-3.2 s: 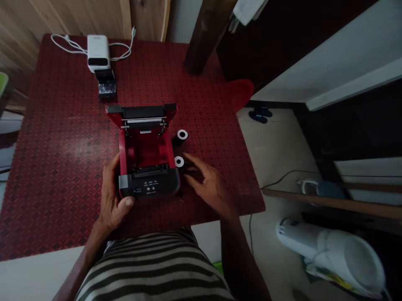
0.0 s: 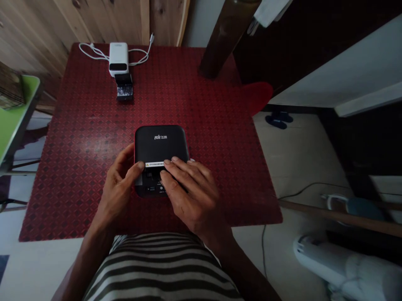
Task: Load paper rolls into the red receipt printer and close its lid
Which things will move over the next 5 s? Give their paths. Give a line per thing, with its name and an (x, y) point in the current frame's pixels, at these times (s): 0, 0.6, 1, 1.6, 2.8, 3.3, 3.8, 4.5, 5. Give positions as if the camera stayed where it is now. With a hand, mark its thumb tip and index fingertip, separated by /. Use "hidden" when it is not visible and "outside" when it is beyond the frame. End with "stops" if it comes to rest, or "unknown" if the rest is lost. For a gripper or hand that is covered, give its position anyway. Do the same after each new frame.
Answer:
black paper roll with white end: hidden hidden hidden (163, 165) (157, 155) (214, 133) (194, 139) stops
black paper roll with white end: (192, 161) (192, 161) (192, 161) (192, 161) (192, 161) (192, 161) (192, 161) (197, 163) (163, 156)
left hand: (145, 160)/(138, 145) (140, 162)/(138, 148) (139, 174)/(136, 153) (142, 171)/(138, 154) (146, 192)/(137, 156) stops
right hand: (166, 178)/(156, 176) (170, 187)/(164, 167) (173, 192)/(189, 167) (174, 191)/(190, 166) (156, 153)/(151, 156) (202, 137)/(208, 127) (184, 141)/(192, 137) (195, 167)/(191, 158) (168, 159)/(160, 158)

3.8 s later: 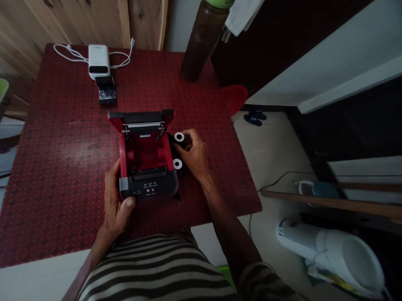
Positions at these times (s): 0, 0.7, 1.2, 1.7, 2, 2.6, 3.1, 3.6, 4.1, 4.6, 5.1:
black paper roll with white end: (177, 166) (182, 163) (145, 159) (141, 157) (141, 161) (146, 160) stops
left hand: (133, 195)/(124, 159) (133, 195)/(124, 159) (133, 197)/(123, 159) (134, 198)/(122, 159) (128, 199)/(121, 160) (115, 115)/(116, 108) (130, 167)/(128, 154) (126, 170)/(124, 154) (127, 178)/(123, 159) (127, 178)/(125, 160) (124, 180)/(123, 162)
right hand: (169, 142)/(177, 138) (181, 167)/(177, 158) (154, 161)/(146, 160) (145, 152)/(141, 160) (152, 163)/(128, 167) (158, 179)/(147, 184) (157, 182)/(146, 184) (158, 185)/(146, 177) (161, 192)/(170, 168) (160, 192)/(168, 170) (169, 195)/(172, 165)

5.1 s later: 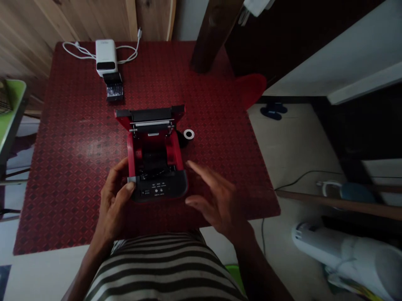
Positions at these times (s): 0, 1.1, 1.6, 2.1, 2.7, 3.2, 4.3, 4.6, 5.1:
black paper roll with white end: (188, 136) (188, 136) (188, 136) (188, 136) (165, 169) (152, 154) (152, 158) stops
black paper roll with white end: (154, 157) (219, 159) (187, 165) stops
left hand: (131, 180)/(131, 161) (145, 200)/(129, 160) (145, 199)/(131, 160) (147, 200)/(131, 160) (145, 199)/(130, 161) (149, 201)/(130, 161) (123, 128)/(119, 135) (134, 165)/(122, 145) (136, 166)/(132, 149)
right hand: (178, 197)/(181, 165) (212, 164)/(218, 149) (186, 171)/(180, 158) (185, 145)/(186, 132) (168, 178)/(156, 167) (156, 150)/(150, 155) (165, 179)/(155, 177) stops

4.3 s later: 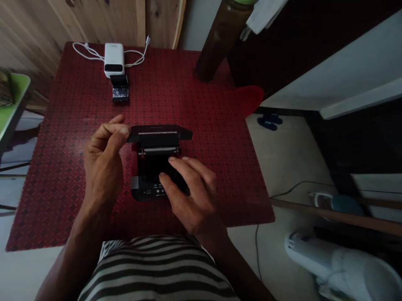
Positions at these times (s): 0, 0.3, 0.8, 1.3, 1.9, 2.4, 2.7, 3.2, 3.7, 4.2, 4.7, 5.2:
black paper roll with white end: (157, 166) (157, 166) (157, 166) (157, 166) (157, 166) (157, 166) (157, 166) (152, 157) (152, 153) (151, 152) (212, 121) (192, 136)
left hand: (133, 127)/(127, 135) (138, 165)/(126, 144) (140, 165)/(136, 149) (136, 177)/(132, 156) (138, 177)/(132, 156) (138, 177)/(134, 156) (135, 174)/(133, 157) (130, 194)/(137, 161) (129, 190)/(135, 160) stops
right hand: (169, 179)/(159, 177) (166, 179)/(158, 179) (168, 178)/(159, 177) (176, 195)/(176, 179) (167, 193)/(181, 176) (168, 191)/(181, 176) (166, 199)/(180, 177) (152, 154)/(148, 156) (157, 146)/(146, 144) (155, 153)/(148, 152) (205, 124)/(216, 119) (191, 148)/(198, 136)

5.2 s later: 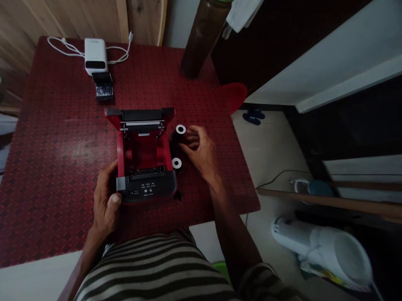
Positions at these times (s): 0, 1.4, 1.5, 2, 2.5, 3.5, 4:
black paper roll with white end: (177, 165) (143, 158) (144, 158) (142, 159) (144, 166) hidden hidden
left hand: (116, 194)/(120, 161) (120, 193)/(121, 162) (120, 192)/(121, 162) (91, 158)/(103, 136) (117, 122)/(116, 126) (124, 164)/(122, 152) (123, 176)/(119, 155)
right hand: (180, 145)/(186, 133) (145, 152)/(142, 157) (145, 151)/(141, 156) (146, 168)/(134, 176) (158, 179)/(145, 183) (150, 184)/(142, 179) (161, 204)/(174, 168)

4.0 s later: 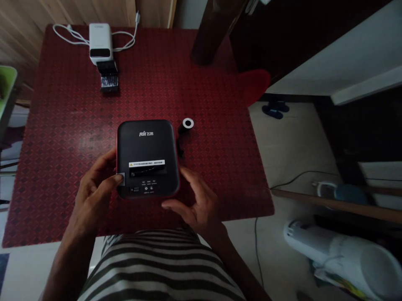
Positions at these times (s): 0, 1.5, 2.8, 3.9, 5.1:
red and black receipt printer: (148, 159) (147, 150) (146, 152) stops
black paper roll with white end: (187, 126) (187, 126) (187, 126) (154, 156) (138, 156)
black paper roll with white end: hidden (143, 152) (183, 167) hidden hidden
left hand: (123, 171)/(121, 149) (121, 171)/(123, 149) (112, 185)/(122, 152) (119, 183)/(123, 152) (69, 102)/(102, 96)
right hand: (161, 202)/(176, 165) (149, 155)/(141, 156) (183, 174)/(177, 158) (163, 162)/(149, 158) (149, 161)/(140, 170)

